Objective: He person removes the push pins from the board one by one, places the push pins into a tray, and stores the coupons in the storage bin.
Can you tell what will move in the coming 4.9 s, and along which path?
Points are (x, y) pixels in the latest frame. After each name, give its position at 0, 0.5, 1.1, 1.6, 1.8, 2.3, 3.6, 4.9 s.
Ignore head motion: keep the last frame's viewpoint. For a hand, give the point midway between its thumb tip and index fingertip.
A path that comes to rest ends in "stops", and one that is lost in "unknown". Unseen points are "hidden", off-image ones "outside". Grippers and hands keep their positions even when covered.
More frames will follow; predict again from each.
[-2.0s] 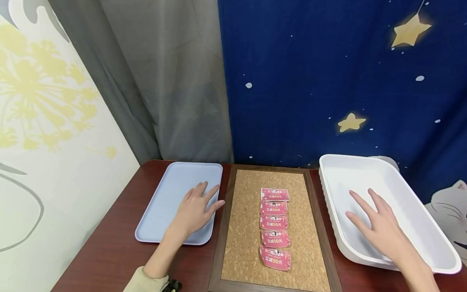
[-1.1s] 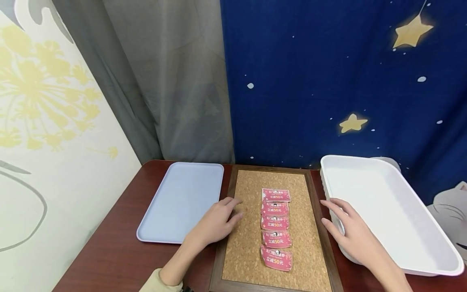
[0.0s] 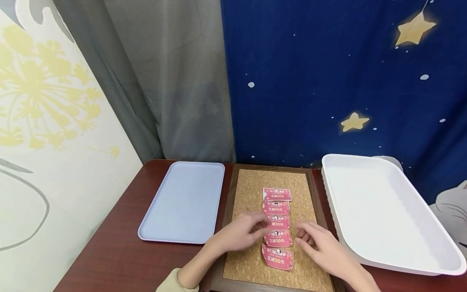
left hand: (267, 230) (277, 235) (283, 255) (276, 254) (277, 255) (276, 252) (276, 253) (271, 250)
right hand: (289, 236) (287, 246) (283, 249) (284, 251) (284, 252) (284, 253) (284, 254) (293, 249)

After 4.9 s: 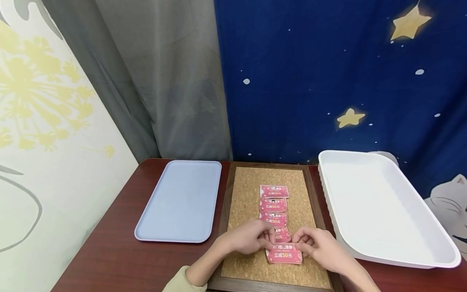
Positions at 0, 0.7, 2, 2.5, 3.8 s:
pink coupon: (284, 254) (302, 234) (345, 201) (357, 201) (368, 209)
small black push pin: (272, 245) (255, 231) (220, 203) (202, 196) (176, 200)
left hand: (268, 248) (250, 234) (215, 203) (198, 196) (172, 199)
right hand: (290, 246) (310, 229) (355, 206) (366, 206) (381, 215)

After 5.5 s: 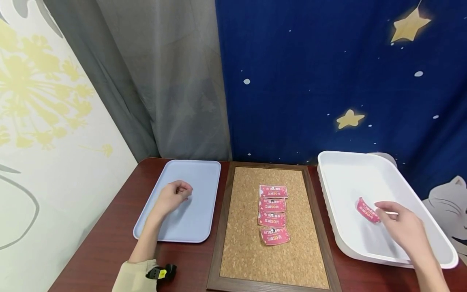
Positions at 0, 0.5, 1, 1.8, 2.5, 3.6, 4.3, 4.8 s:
left hand: (186, 191) (206, 196) (225, 202) (251, 211) (274, 217) (266, 231) stops
right hand: (375, 208) (352, 204) (331, 207) (292, 219) (281, 231) (280, 237) stops

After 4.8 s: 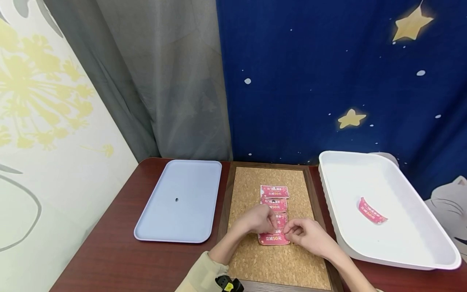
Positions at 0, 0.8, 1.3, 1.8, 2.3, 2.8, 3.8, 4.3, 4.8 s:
pink coupon: (274, 238) (277, 239) (288, 229) (308, 214) (331, 202) (350, 198) (375, 203) stops
small black push pin: (274, 230) (275, 227) (266, 216) (250, 202) (237, 198) (217, 199) (199, 199) (193, 198) (190, 198)
left hand: (269, 233) (270, 230) (260, 219) (245, 204) (232, 198) (212, 199) (195, 199) (189, 197) (184, 197)
right hand: (281, 237) (283, 237) (294, 226) (313, 212) (338, 203) (359, 202) (390, 207) (391, 210) (392, 211)

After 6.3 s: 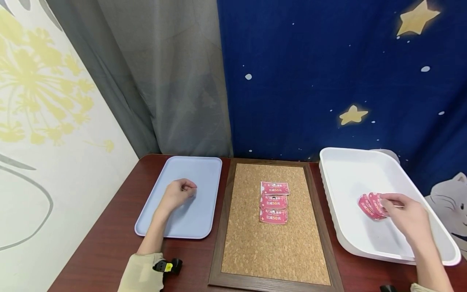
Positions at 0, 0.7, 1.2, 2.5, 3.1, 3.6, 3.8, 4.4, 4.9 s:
left hand: (190, 190) (211, 194) (228, 199) (268, 204) (269, 209) (270, 211) stops
right hand: (382, 199) (349, 197) (328, 199) (282, 213) stops

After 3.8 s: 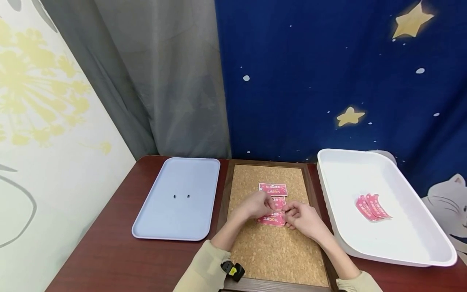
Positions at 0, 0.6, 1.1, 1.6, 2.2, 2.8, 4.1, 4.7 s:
pink coupon: (272, 219) (272, 219) (272, 220) (271, 219) (272, 218) (289, 208) (329, 192) (345, 193)
small black push pin: (271, 213) (272, 213) (272, 212) (273, 212) (269, 207) (256, 203) (214, 201) (194, 193)
left hand: (268, 213) (268, 214) (268, 213) (268, 213) (263, 207) (250, 204) (208, 201) (189, 193)
right hand: (281, 216) (281, 215) (281, 217) (281, 218) (283, 216) (300, 205) (342, 195) (358, 196)

